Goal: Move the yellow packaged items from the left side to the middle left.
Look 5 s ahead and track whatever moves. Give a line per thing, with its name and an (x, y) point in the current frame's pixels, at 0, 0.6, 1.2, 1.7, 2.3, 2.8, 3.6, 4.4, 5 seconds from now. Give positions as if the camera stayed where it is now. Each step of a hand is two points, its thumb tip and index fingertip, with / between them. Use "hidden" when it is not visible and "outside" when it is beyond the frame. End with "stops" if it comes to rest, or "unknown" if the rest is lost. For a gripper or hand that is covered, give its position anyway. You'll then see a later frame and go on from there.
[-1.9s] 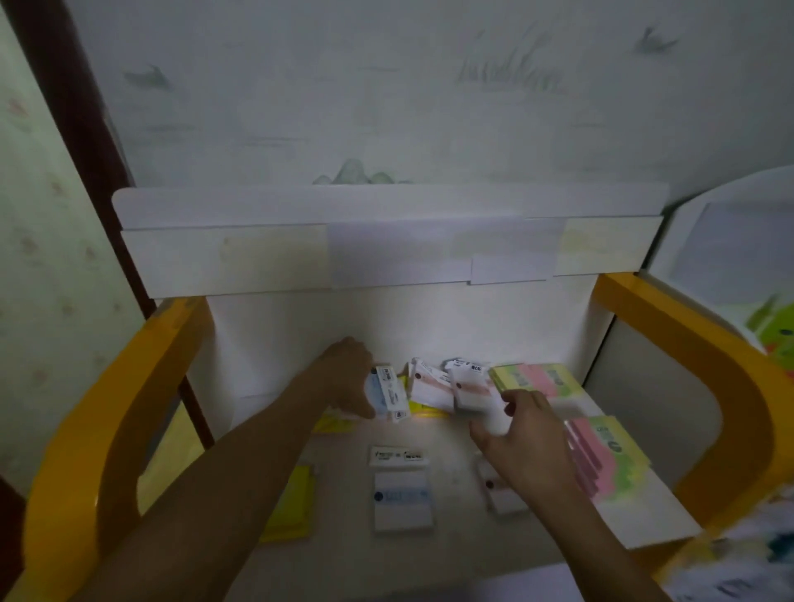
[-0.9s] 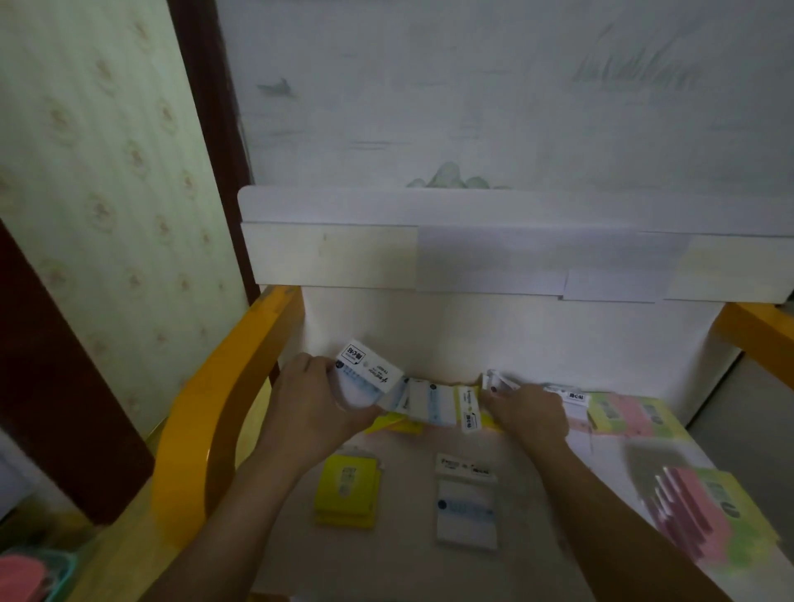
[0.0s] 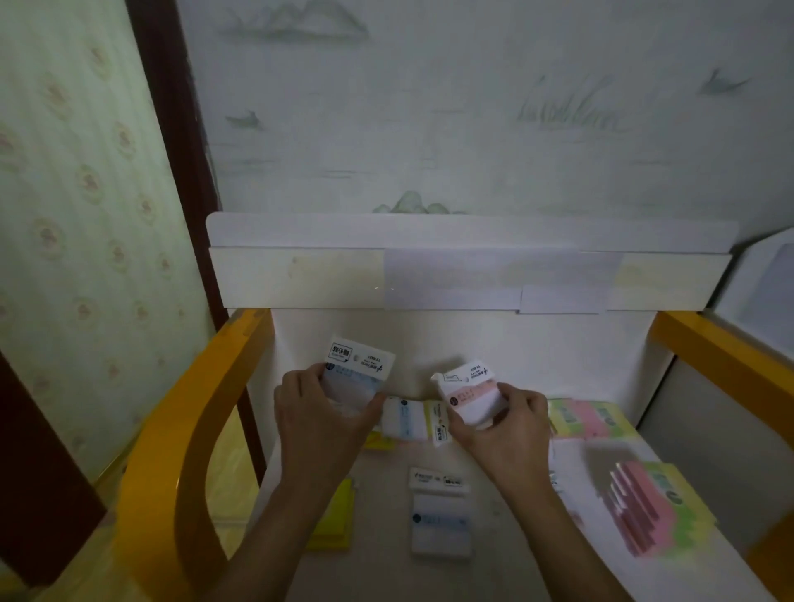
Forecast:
white note pack with blue stripe: (355, 372) (355, 383) (449, 416) (552, 457) (477, 501) (489, 516) hidden hidden hidden
white note pack with pink stripe: (471, 392) (473, 390) (571, 420) (636, 445) (540, 499) (544, 510) stops
pink, green and yellow note pack: (600, 418) (600, 418) (600, 418) (600, 418) (600, 418) (600, 418) (605, 420) (607, 421) (632, 420)
left hand: (383, 396)/(330, 371) (388, 400)/(325, 378) (461, 434)/(395, 413) (538, 467)/(466, 458) (472, 510)/(396, 506) (498, 515)/(418, 524) (509, 480)/(455, 458) (565, 416)/(553, 395) (549, 398)/(572, 413)
right hand: (450, 418)/(494, 385) (444, 419)/(502, 385) (554, 440)/(612, 418) (641, 469)/(681, 446) (531, 513)/(579, 499) (597, 505)/(632, 463) (638, 427)/(623, 400) (634, 431)/(625, 411) (666, 440)/(665, 396)

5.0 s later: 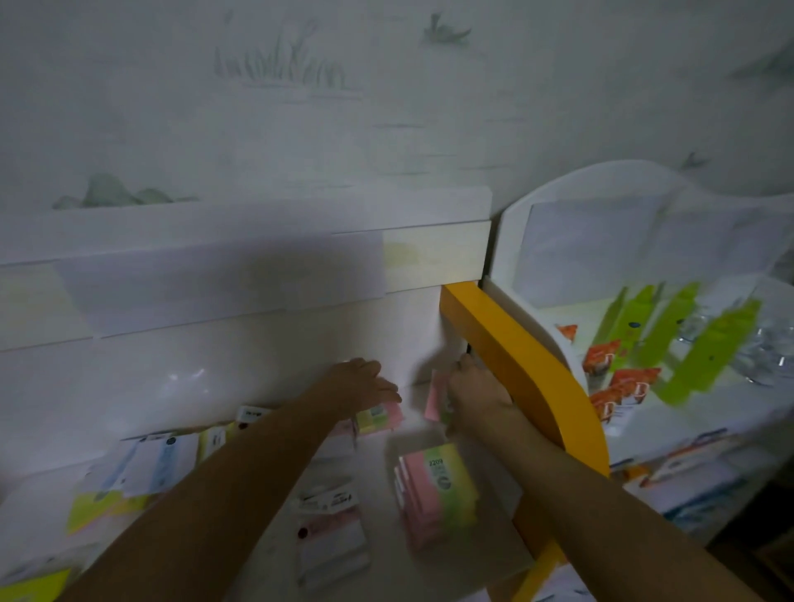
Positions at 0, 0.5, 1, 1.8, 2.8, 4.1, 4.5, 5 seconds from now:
pink, green and yellow note pack: (440, 396) (433, 397) (435, 389) (370, 399) (429, 463) hidden hidden hidden
pink, green and yellow note pack: (377, 416) (370, 419) (385, 405) (228, 411) (269, 473) (451, 470) (443, 467) (443, 467)
left hand: (353, 393)/(383, 403) (339, 420)/(374, 405) (366, 432)/(379, 389) (259, 443)/(190, 449) (304, 505)/(240, 512) (478, 468)/(409, 471) (413, 456)/(368, 446) (143, 543)/(133, 500)
right hand: (448, 420)/(452, 373) (439, 425)/(449, 372) (442, 421)/(450, 368) (379, 444)/(382, 360) (455, 499)/(446, 436) outside/(498, 532) (477, 556)/(484, 460) (292, 572)/(312, 471)

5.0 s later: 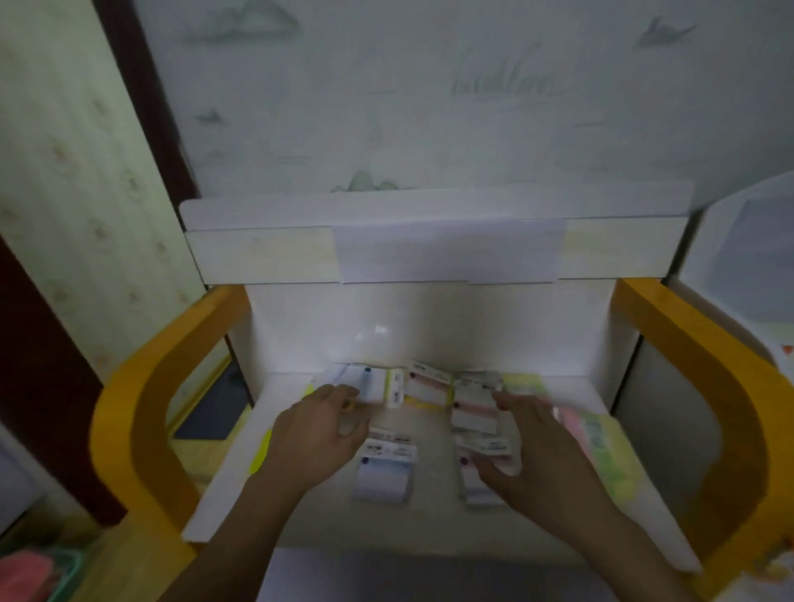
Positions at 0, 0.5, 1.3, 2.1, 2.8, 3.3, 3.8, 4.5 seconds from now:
white note pack with blue stripe: (370, 384) (370, 384) (363, 366) (273, 353) (298, 350) (331, 372) (358, 399) (337, 398)
white note pack with pink stripe: (428, 384) (428, 384) (428, 384) (419, 374) (438, 359) (516, 379) (502, 421) (474, 461)
left hand: (368, 414)/(358, 388) (330, 406)/(322, 372) (343, 391)/(340, 355) (282, 384)/(242, 369) (308, 382)/(257, 366) (352, 406)/(305, 396) (392, 436)/(335, 426) (365, 437)/(306, 425)
right hand: (471, 458)/(488, 397) (365, 451)/(391, 400) (414, 456)/(451, 422) (382, 387)/(414, 387) (393, 383)/(449, 357) (472, 404)/(539, 378) (473, 446)/(532, 428) (471, 419)/(541, 386)

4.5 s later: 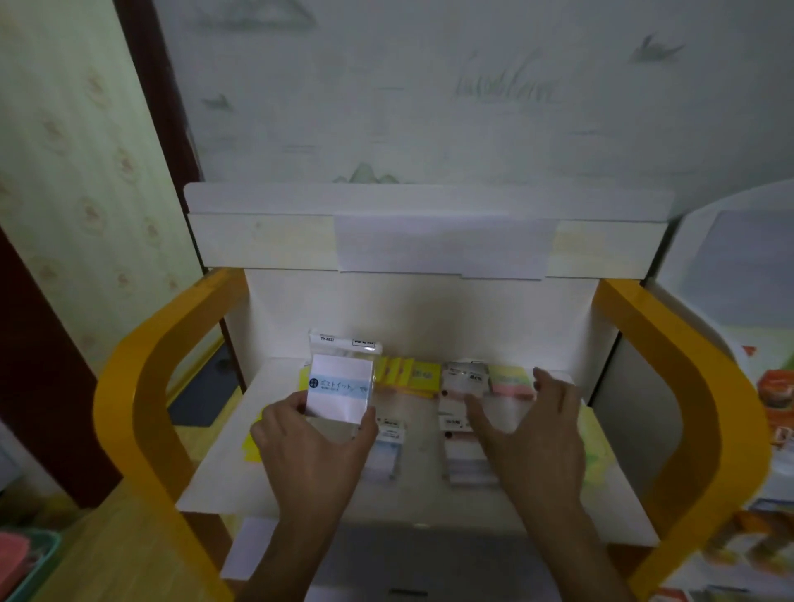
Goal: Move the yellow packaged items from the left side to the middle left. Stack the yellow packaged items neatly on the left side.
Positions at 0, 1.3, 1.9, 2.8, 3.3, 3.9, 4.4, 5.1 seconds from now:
white note pack with blue stripe: (340, 380) (378, 427) (372, 435) stops
yellow note pack: (423, 376) (423, 376) (423, 376) (418, 377) (423, 369) (452, 333) (439, 342) (439, 343)
yellow note pack: hidden (311, 380) (311, 380) (311, 380) (311, 380) (309, 371) (310, 379) (306, 324)
left hand: (368, 415)/(312, 402) (394, 418)/(326, 422) (364, 390)/(295, 390) (287, 394)/(259, 383) (302, 388)/(278, 384) (327, 385)/(300, 369) (312, 397)/(310, 362) (290, 351)/(293, 298)
right hand: (469, 401)/(534, 373) (479, 408)/(537, 375) (461, 403)/(508, 365) (397, 398)/(410, 353) (410, 388)/(417, 350) (433, 358)/(459, 320) (422, 371)/(450, 331) (420, 373)/(455, 342)

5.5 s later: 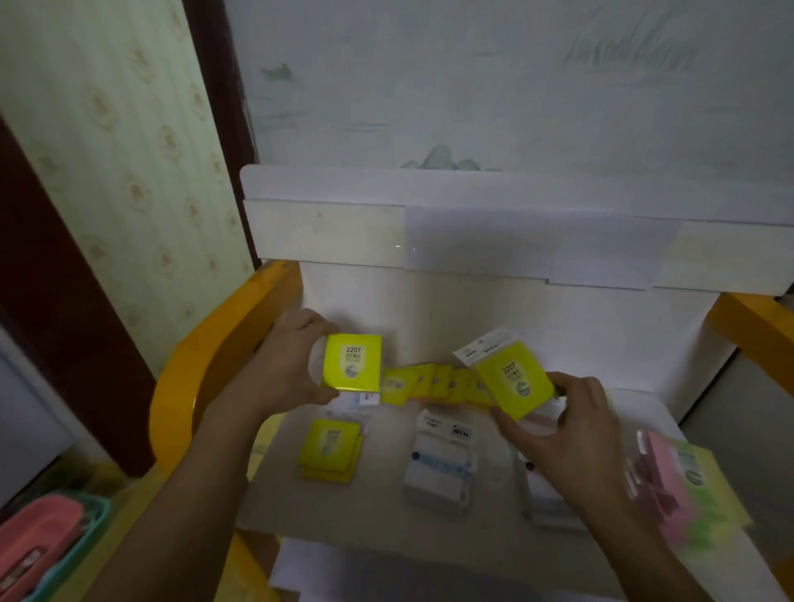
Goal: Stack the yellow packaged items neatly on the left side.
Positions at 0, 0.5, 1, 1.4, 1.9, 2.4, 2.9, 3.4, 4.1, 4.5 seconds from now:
yellow note pack: (514, 379) (472, 413) (489, 442) (473, 426) (346, 424) (340, 431) stops
yellow note pack: (352, 361) (326, 420) (329, 440) (321, 450) hidden hidden hidden hidden hidden hidden
left hand: (337, 395)/(339, 330) (307, 457)/(319, 378) (306, 474)/(323, 417) (313, 482)/(315, 405) outside/(230, 559) outside/(221, 556) (243, 574)/(256, 501) (378, 453)/(380, 405) (436, 432)/(430, 394) (398, 432)/(393, 395)
right hand: (499, 417)/(540, 383) (443, 456)/(491, 421) (457, 500)/(510, 460) (438, 474)/(493, 445) (297, 454)/(369, 430) (286, 464)/(360, 445) (306, 438)/(374, 409) (487, 432)/(535, 401) (511, 426)/(525, 380) (496, 421)/(500, 388)

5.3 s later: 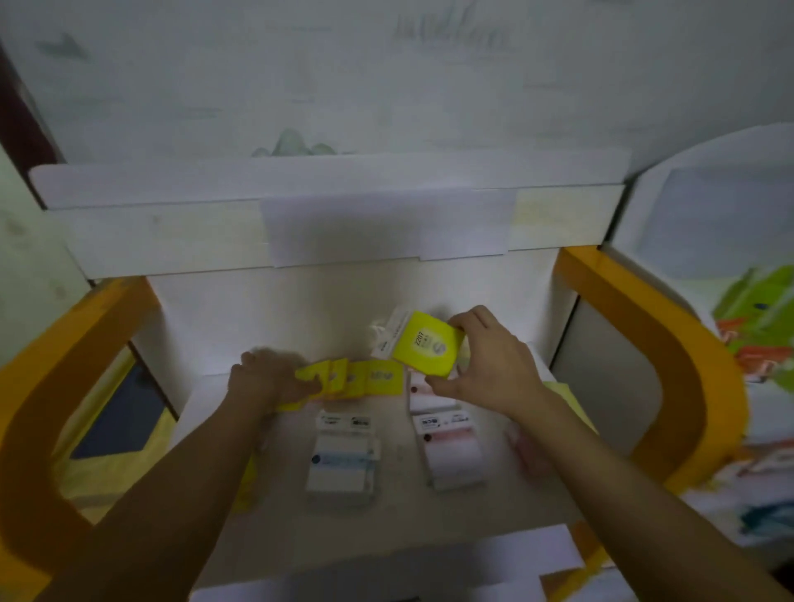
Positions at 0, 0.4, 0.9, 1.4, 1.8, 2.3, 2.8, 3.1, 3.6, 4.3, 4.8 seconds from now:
yellow note pack: (428, 343) (442, 342) (445, 348) (448, 343) (467, 339) (448, 368) (345, 424) (319, 453) (276, 453) (165, 490) (166, 506)
yellow note pack: (295, 389) (301, 385) (306, 389) (323, 340) (351, 329) (305, 371) (219, 443) (225, 459) (204, 483) hidden hidden
left hand: (326, 384)/(299, 363) (339, 393)/(293, 358) (304, 429)/(292, 375) (328, 381)/(312, 320) (352, 371)/(344, 301) (301, 415)/(289, 332) (214, 484)/(199, 399) (216, 506)/(210, 423) (174, 513)/(147, 419) outside/(80, 492) (195, 536)/(192, 448)
right hand: (427, 383)/(448, 331) (438, 380)/(463, 333) (441, 385)/(466, 338) (438, 380)/(471, 340) (448, 372)/(494, 339) (424, 401)/(473, 364) (330, 452)/(390, 407) (309, 480)/(375, 429) (267, 468)/(342, 427) (157, 487)/(266, 429) (350, 426)/(377, 396)

